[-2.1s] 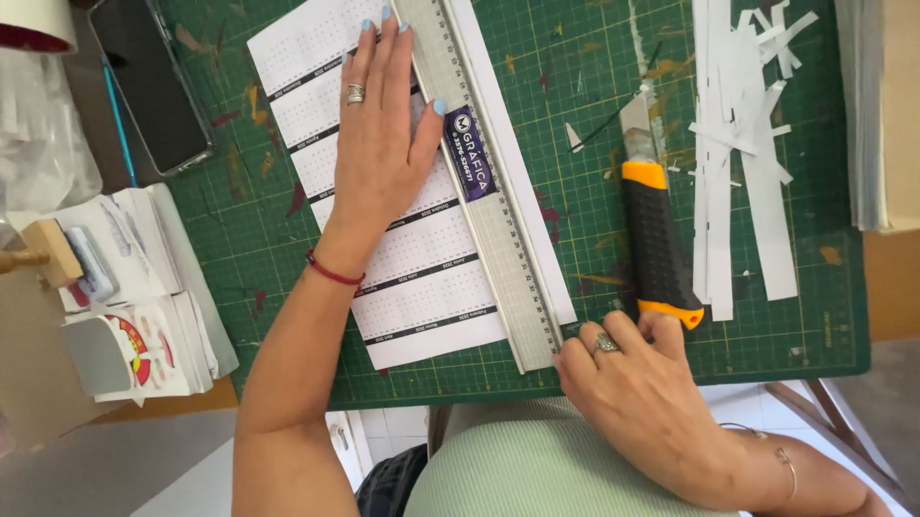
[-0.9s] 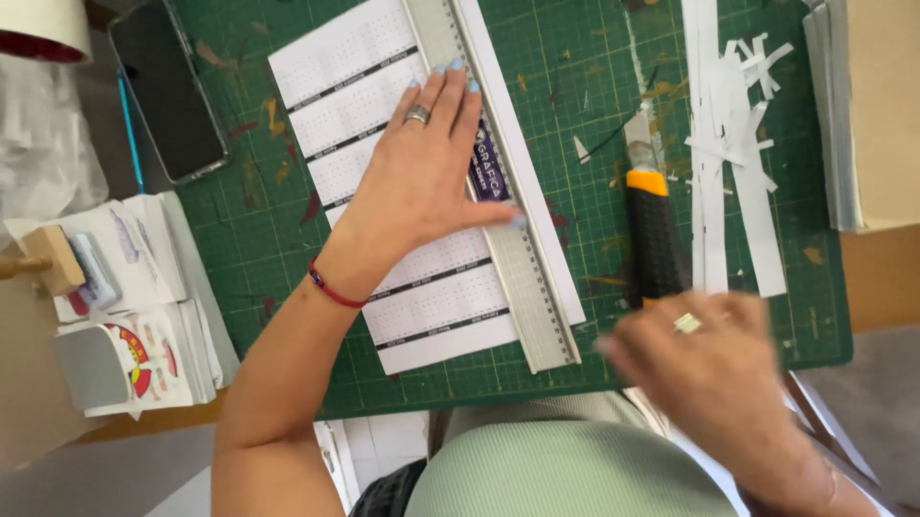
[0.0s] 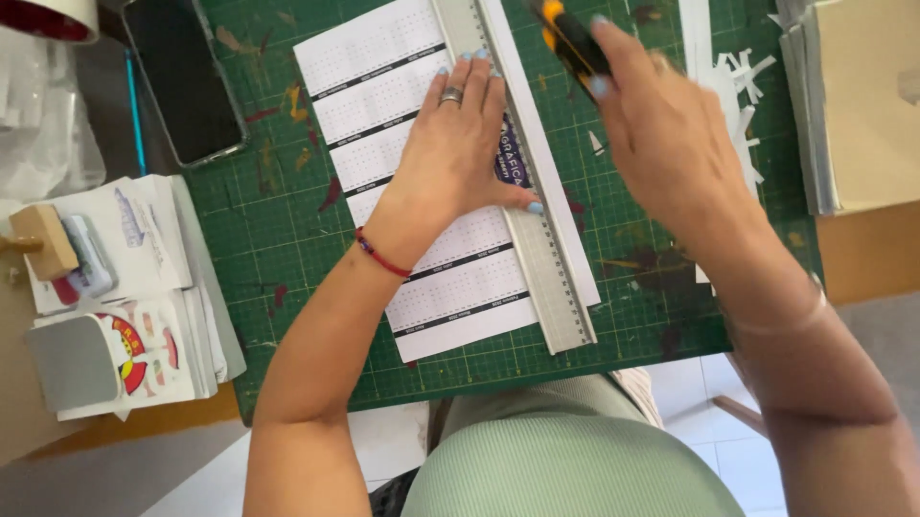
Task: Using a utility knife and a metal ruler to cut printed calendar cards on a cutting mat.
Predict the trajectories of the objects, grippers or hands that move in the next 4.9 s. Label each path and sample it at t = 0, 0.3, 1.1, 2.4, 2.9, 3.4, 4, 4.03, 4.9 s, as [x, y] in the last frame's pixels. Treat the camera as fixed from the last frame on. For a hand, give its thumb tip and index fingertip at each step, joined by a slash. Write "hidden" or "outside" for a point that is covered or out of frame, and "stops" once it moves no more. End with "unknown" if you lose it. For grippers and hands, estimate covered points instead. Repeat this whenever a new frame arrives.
black and orange utility knife: [578, 50] outside hidden [556, 159] [556, 158] [567, 201] [598, 286] [599, 285] [626, 353]
metal ruler with purple sticker: [512, 158] [513, 155] [518, 157] [526, 163] [527, 161] [526, 168] [503, 143] stops
left hand: [533, 201]/[496, 74] [540, 205]/[495, 67] [536, 212]/[498, 66] [539, 206]/[500, 65] [557, 271]/[520, 127] [551, 266]/[520, 132] [551, 271]/[526, 166] [557, 279]/[529, 165] [564, 294]/[529, 165]
right hand: [605, 84]/[601, 28] [550, 22]/outside [547, 47]/[526, 44] [593, 212]/[571, 161] [587, 207]/[568, 157] [601, 258]/[583, 210] [641, 338]/[614, 288] [641, 337]/[614, 287] [681, 438]/[649, 361]

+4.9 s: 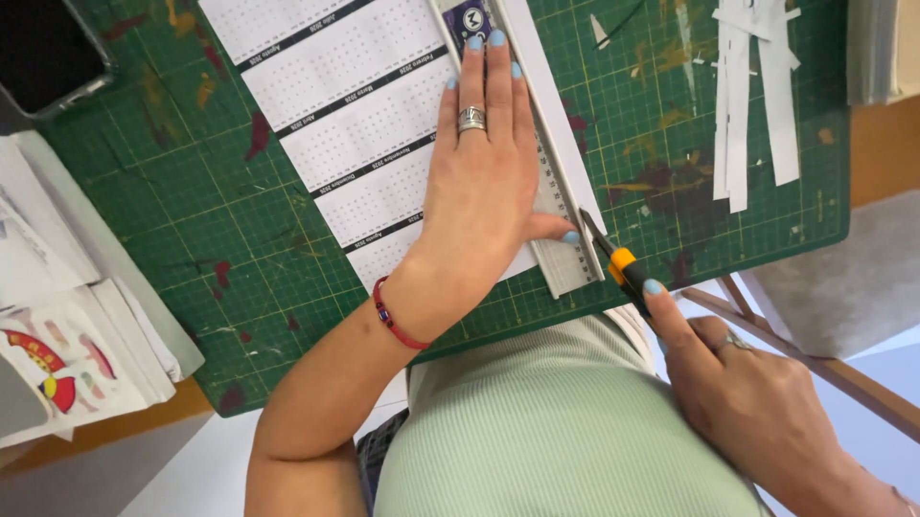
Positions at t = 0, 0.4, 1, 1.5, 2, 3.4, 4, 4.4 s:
black and orange utility knife: [635, 284] [646, 306] [696, 304] outside outside [665, 75] [670, 75] [796, 56]
metal ruler with purple sticker: [477, 43] [477, 38] [478, 40] [485, 54] [489, 73] stops
long white paper offcuts: hidden hidden hidden hidden hidden [661, 16] outside outside
left hand: [566, 229]/[516, 72] [565, 227]/[513, 71] [566, 233]/[512, 71] [530, 170]/[501, 71] [524, 169]/[484, 7] [534, 167]/[485, 7] stops
right hand: [697, 365]/[665, 293] [707, 388]/[678, 322] [759, 365]/[738, 304] [614, 16]/outside outside [723, 158]/[685, 85] [733, 162]/[697, 81] [810, 142]/[820, 58]

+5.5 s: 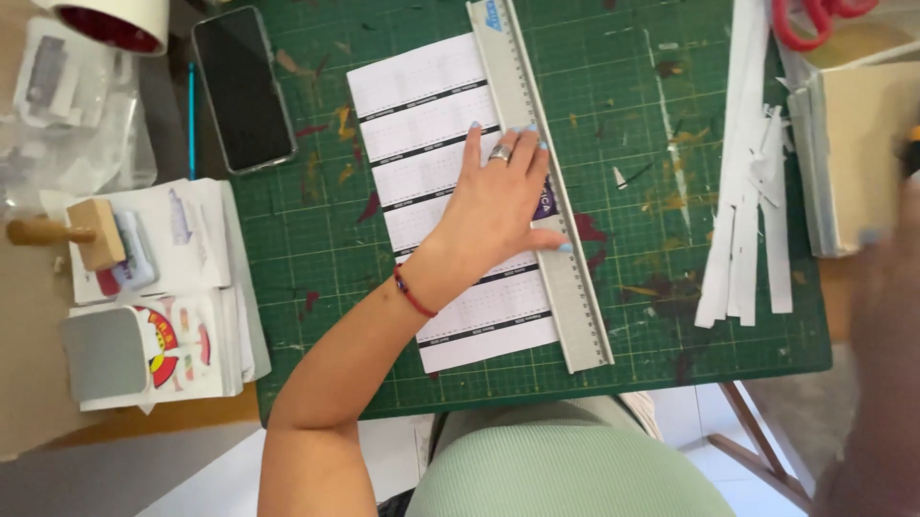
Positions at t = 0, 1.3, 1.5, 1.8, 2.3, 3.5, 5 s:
black and orange utility knife: [911, 152] hidden hidden hidden hidden outside outside
metal ruler with purple sticker: [539, 187] [541, 184] [543, 186] [542, 187] [562, 174] [617, 184] [565, 161]
printed calendar sheets: [451, 201] [463, 207] [463, 208] [463, 208] [478, 207] [435, 208] [422, 220]
left hand: [566, 240]/[538, 150] [438, 8]/[416, 39] [436, 48]/[409, 43] [421, 68]/[418, 71] [414, 76]/[417, 70] [312, 239]/[308, 241] [313, 250]/[304, 258]
right hand: [843, 245]/[859, 219] [555, 305]/[568, 259] [556, 305]/[567, 260] [554, 303]/[581, 257] [580, 281]/[609, 244] [622, 293]/[652, 234] [586, 257]/[609, 236]

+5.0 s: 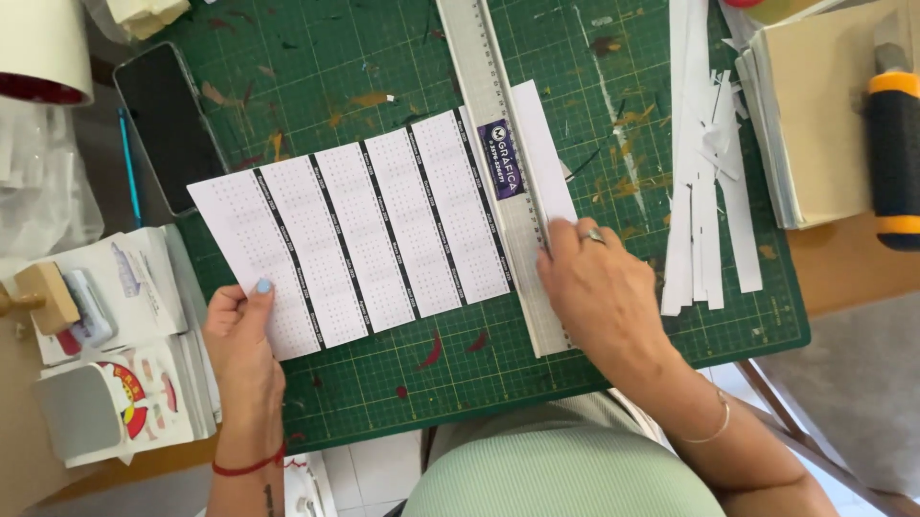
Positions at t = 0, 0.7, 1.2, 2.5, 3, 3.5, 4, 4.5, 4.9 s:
left hand: [264, 281]/[257, 290] [457, 191]/[443, 136] [472, 129]/[470, 71] [469, 131]/[475, 79] stops
right hand: [535, 259]/[559, 232] [559, 251]/[577, 273] [557, 252]/[575, 274] [584, 324]/[608, 343] stops

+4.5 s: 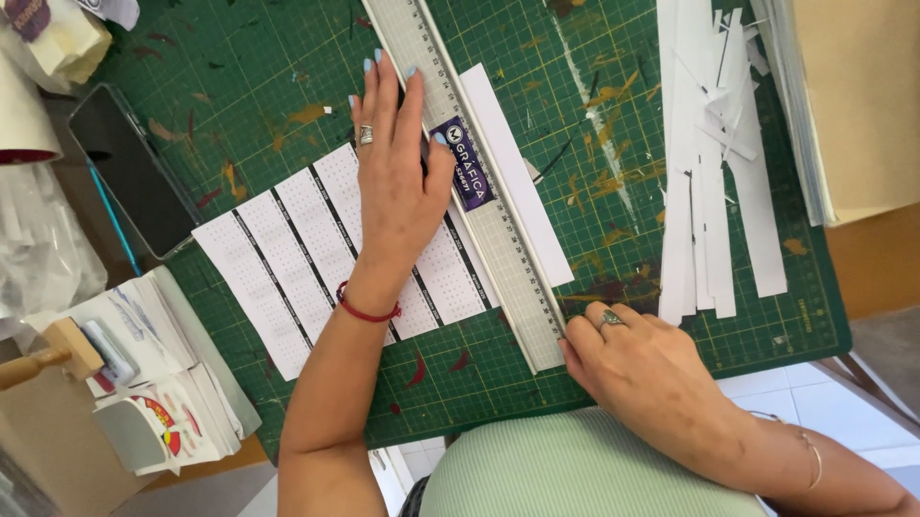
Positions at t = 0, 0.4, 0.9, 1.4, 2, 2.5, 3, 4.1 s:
black and orange utility knife: outside outside outside outside outside [742, 137] [492, 133] [525, 198]
metal ruler with purple sticker: [461, 165] [461, 166] [463, 166] [465, 172] [467, 162] [473, 158] [482, 164] [489, 170]
left hand: [426, 137]/[417, 74] [424, 139]/[416, 73] [425, 136]/[416, 77] [473, 141]/[466, 130] [522, 261]/[463, 133] [528, 267]/[470, 128] [532, 269]/[473, 125] [530, 268]/[478, 125]
right hand: [566, 339]/[596, 355] [565, 340]/[596, 355] [564, 339]/[596, 355] [563, 339]/[596, 354] [866, 198]/outside [783, 211]/[770, 201] [533, 182]/[508, 123] [595, 278]/[541, 214]

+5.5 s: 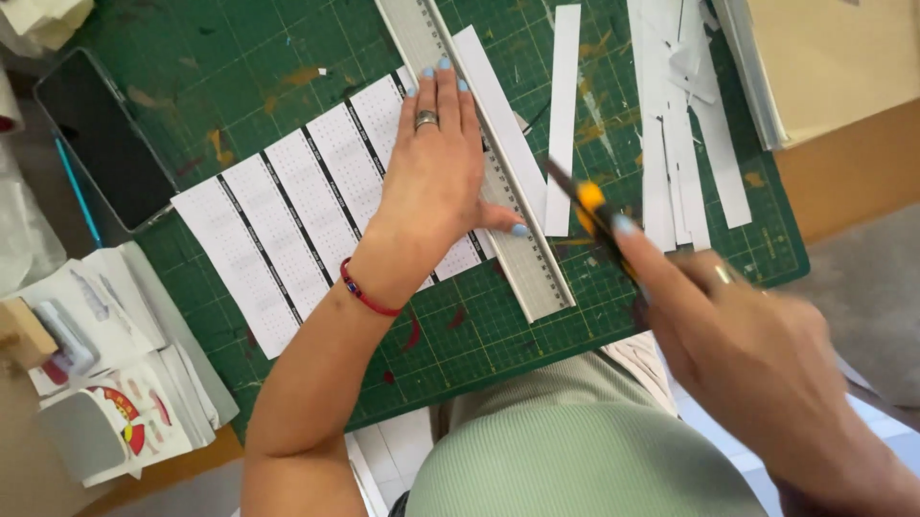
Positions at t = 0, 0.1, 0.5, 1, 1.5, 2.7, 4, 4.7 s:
black and orange utility knife: [604, 220] [565, 149] [487, 69] [512, 132] [580, 264] [618, 201] [537, 263] [489, 287]
metal ruler with purple sticker: [470, 129] [470, 130] [472, 130] [474, 132] [472, 133] [465, 124] [465, 122] [418, 136]
short white paper strip: hidden hidden hidden hidden hidden [548, 111] [566, 88] [566, 88]
short white paper strip: hidden hidden hidden hidden hidden [544, 130] [575, 107] [575, 107]
left hand: [517, 228]/[461, 86] [516, 229]/[460, 86] [519, 228]/[463, 89] [518, 226]/[462, 87] [517, 223]/[462, 85] [521, 227]/[464, 87] [386, 140]/[385, 104] [397, 139]/[371, 93]
right hand: [660, 300]/[633, 232] [624, 233]/[584, 159] [543, 126]/[502, 63] [568, 201]/[526, 137] [659, 343]/[601, 281] [679, 280]/[633, 210] [568, 287]/[571, 246] [528, 290]/[523, 255]

